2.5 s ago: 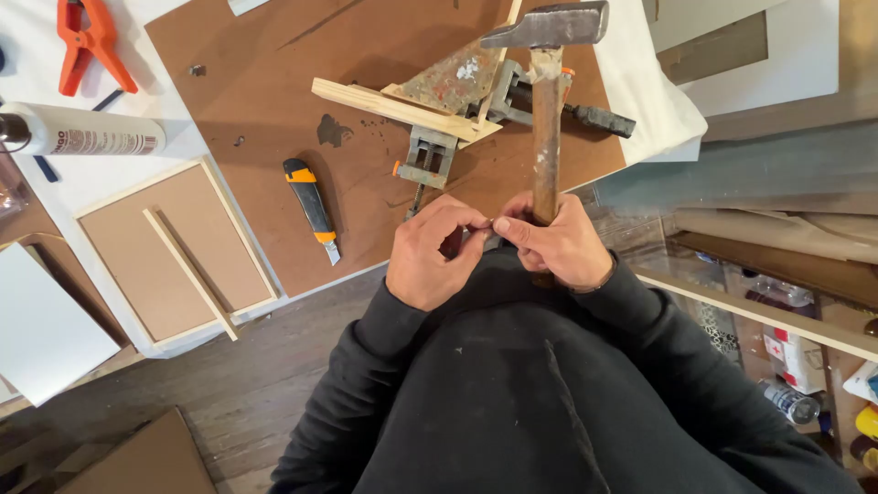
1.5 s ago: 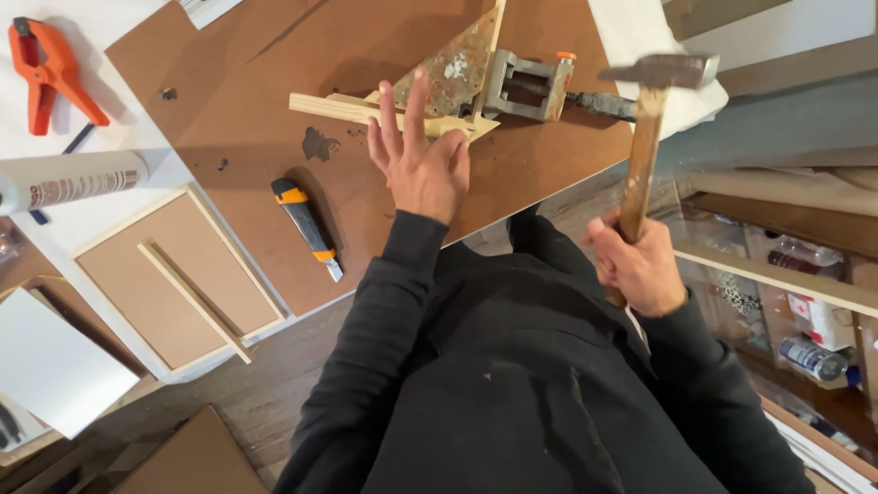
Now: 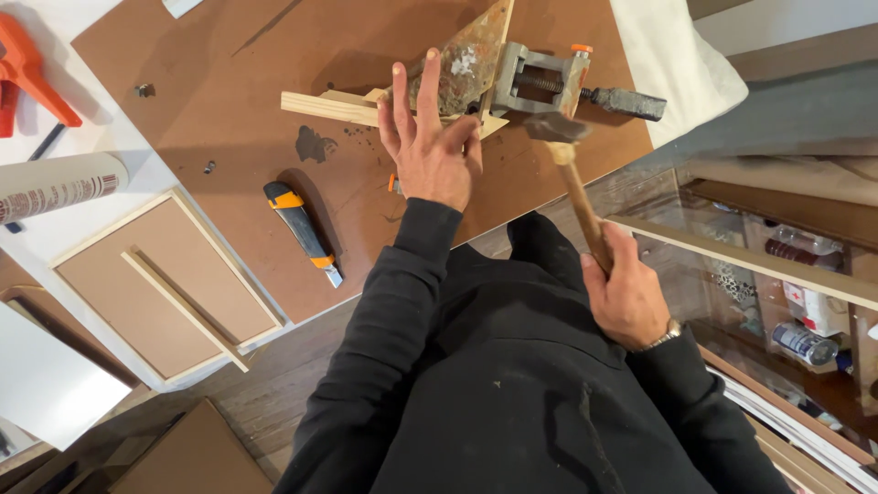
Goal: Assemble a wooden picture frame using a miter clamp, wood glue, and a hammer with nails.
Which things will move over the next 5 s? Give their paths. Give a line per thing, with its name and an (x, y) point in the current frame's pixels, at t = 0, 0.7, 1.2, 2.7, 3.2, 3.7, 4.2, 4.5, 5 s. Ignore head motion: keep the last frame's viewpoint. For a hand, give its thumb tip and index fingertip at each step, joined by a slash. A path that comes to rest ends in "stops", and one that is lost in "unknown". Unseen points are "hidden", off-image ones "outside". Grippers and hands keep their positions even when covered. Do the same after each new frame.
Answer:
wooden-handled hammer: (573, 185) (534, 170) (536, 168) (564, 168) (558, 160) (569, 161) (563, 177) (583, 160) (404, 178)
left hand: (469, 134)/(473, 139) (471, 138)/(475, 137) (472, 132)/(476, 133) (482, 91)/(465, 14) (482, 97)/(466, 17) (485, 97)/(469, 18) (482, 98)/(467, 14) (479, 101)/(462, 19) (416, 203)/(394, 166)
right hand: (586, 259)/(609, 225) (554, 246)/(561, 195) (559, 245)/(567, 195) (580, 268)/(598, 219) (572, 265)/(585, 222) (579, 263)/(593, 222) (572, 257)/(587, 221) (587, 261)/(609, 222) (481, 298)/(474, 261)

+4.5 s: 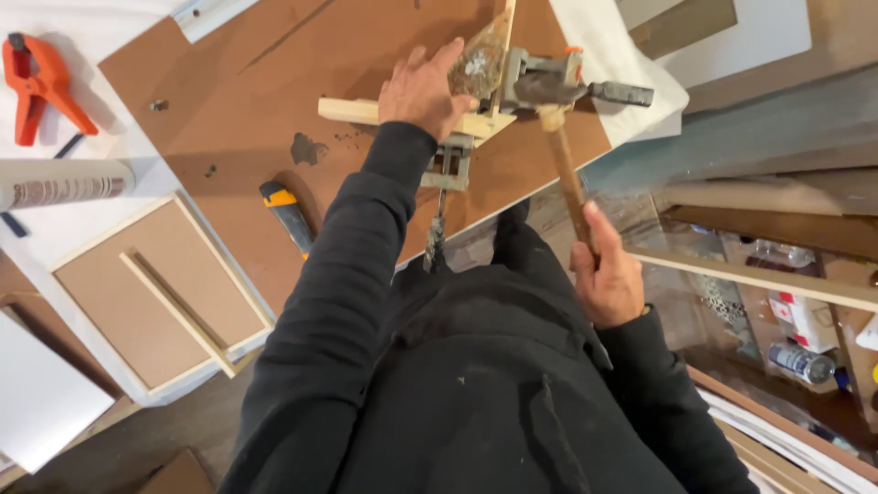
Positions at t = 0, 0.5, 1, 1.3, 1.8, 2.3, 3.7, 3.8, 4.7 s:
wooden-handled hammer: (564, 162) (402, 179) (297, 251) (296, 244) (293, 272) stops
gray metal miter clamp: (494, 106) (494, 106) (494, 106) (494, 106) (523, 113) (514, 182) (493, 178) (495, 180) (490, 173)
left hand: (468, 106)/(451, 37) (416, 181)/(396, 150) (307, 265)/(254, 239) (308, 258)/(262, 235) (467, 237)/(452, 224) (458, 287)/(444, 284) (406, 296)/(419, 293) (406, 293)/(417, 295) (403, 292)/(426, 302)
right hand: (574, 242)/(590, 202) (477, 277)/(469, 243) (468, 272)/(462, 261) (538, 226)/(534, 213) (643, 113)/(647, 89) (596, 198)/(616, 198) (641, 158)/(628, 183) (637, 167)/(629, 190) (630, 174)/(628, 169)

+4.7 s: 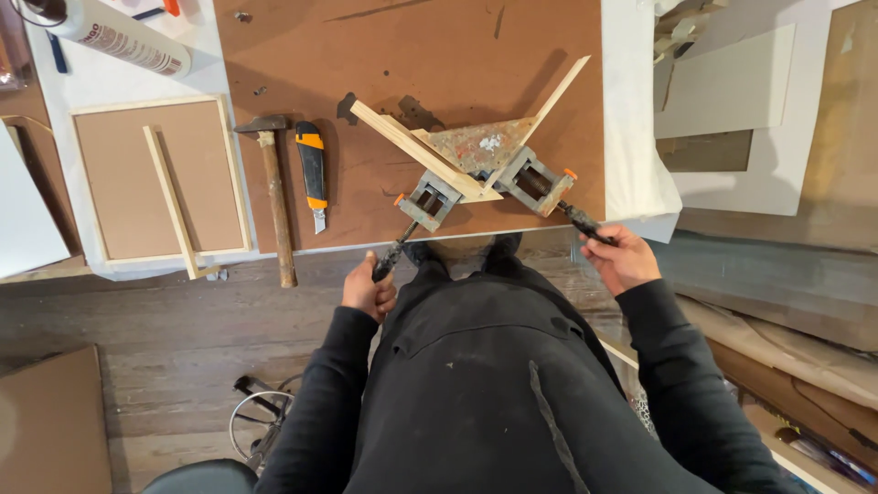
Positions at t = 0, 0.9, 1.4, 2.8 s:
left hand: (364, 251)/(380, 269) (435, 228)/(387, 193) (459, 206)/(426, 174) (458, 207)/(426, 172)
right hand: (596, 238)/(597, 233) (544, 217)/(576, 176) (508, 191)/(538, 153) (563, 118)/(543, 118)

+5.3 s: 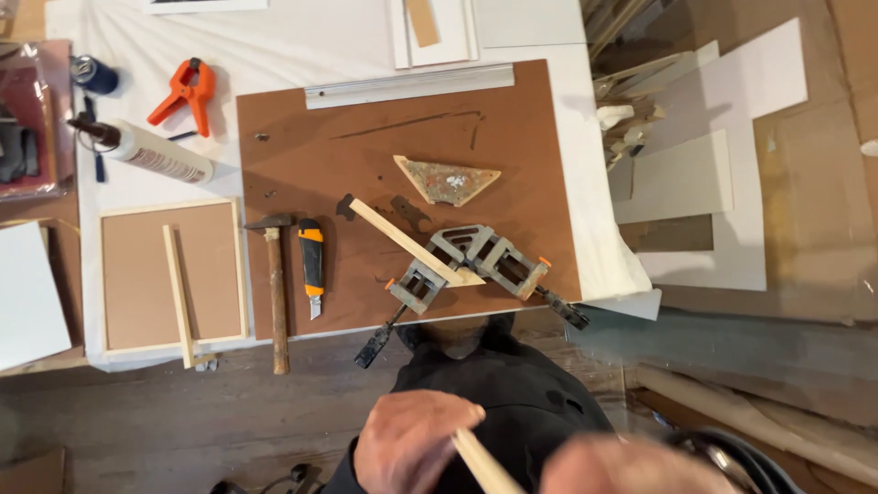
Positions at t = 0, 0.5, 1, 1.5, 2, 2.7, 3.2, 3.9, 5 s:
L-shaped wooden frame half: (480, 460) (518, 276) (509, 273) (507, 279) (510, 281) (357, 255) (204, 406) (289, 236) (396, 220)
black and orange utility knife: (313, 263) (313, 263) (313, 263) (313, 263) (313, 263) (313, 263) (313, 263) (387, 245) (516, 297)
left hand: (465, 432)/(464, 413) (443, 349)/(441, 332) (436, 348)/(432, 336) (435, 356)/(435, 340) (435, 359)/(437, 343) (343, 347)/(340, 331) (260, 411)/(242, 402) (339, 319)/(313, 285) (393, 254)/(403, 243)

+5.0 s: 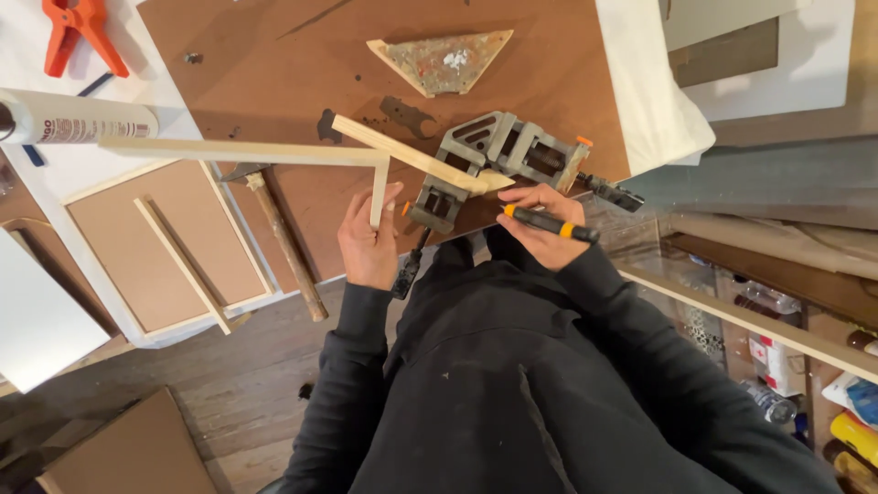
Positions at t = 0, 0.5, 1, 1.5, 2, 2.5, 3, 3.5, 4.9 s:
L-shaped wooden frame half: (381, 159) (406, 165) (440, 178) (448, 187) (452, 187) (453, 186) (457, 184) (395, 142) (358, 269)
black and orange utility knife: (546, 222) (531, 202) (508, 226) (515, 221) (497, 242) (514, 215) (530, 230) (548, 223) (327, 203)
left hand: (389, 201)/(397, 184) (393, 216)/(403, 195) (412, 217)/(411, 204) (409, 218)/(412, 207) (411, 222)/(413, 210) (410, 221)/(414, 209) (413, 222)/(414, 207) (467, 239)/(449, 223) (360, 329)/(361, 334)
right hand: (503, 218)/(520, 210) (488, 204)/(502, 197) (485, 205)/(496, 198) (491, 201)/(501, 198) (478, 218)/(489, 213) (494, 200)/(502, 194) (487, 231)/(496, 222) (505, 230)/(505, 229) (365, 323)/(335, 292)

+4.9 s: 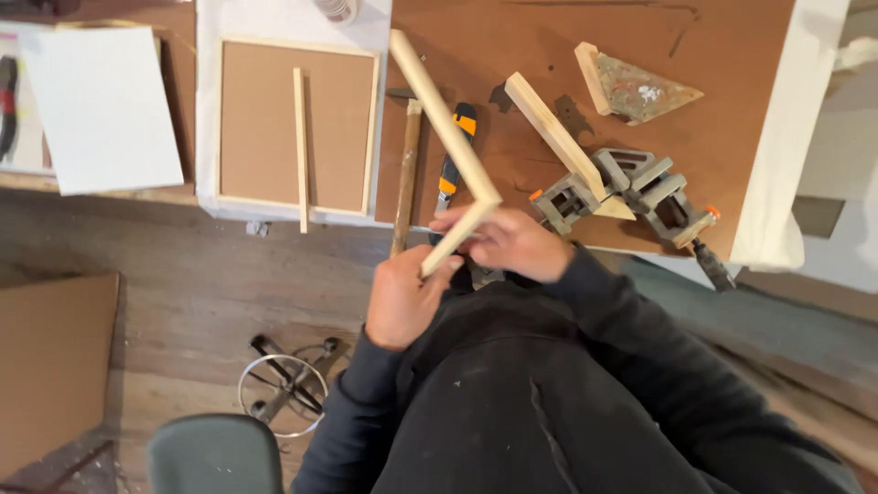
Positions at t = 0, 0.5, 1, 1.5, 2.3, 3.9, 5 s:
L-shaped wooden frame half: (488, 202) (573, 154) outside (556, 34) (572, 42) stops
L-shaped wooden frame half: (300, 150) (300, 150) (300, 150) (300, 150) (300, 150) (209, 223) (595, 296)
white wood glue bottle: (336, 8) (336, 8) (336, 8) (336, 8) (336, 8) hidden outside
left hand: (452, 258)/(446, 264) (500, 241)/(504, 221) (547, 117)/(546, 76) (564, 119)/(554, 94) (459, 160)/(459, 158) (265, 270)/(247, 251) (645, 306)/(691, 294)
right hand: (465, 252)/(441, 218) (513, 287)/(519, 221) (585, 255)/(577, 231) (626, 221)/(608, 214) (657, 210)/(643, 221) unknown

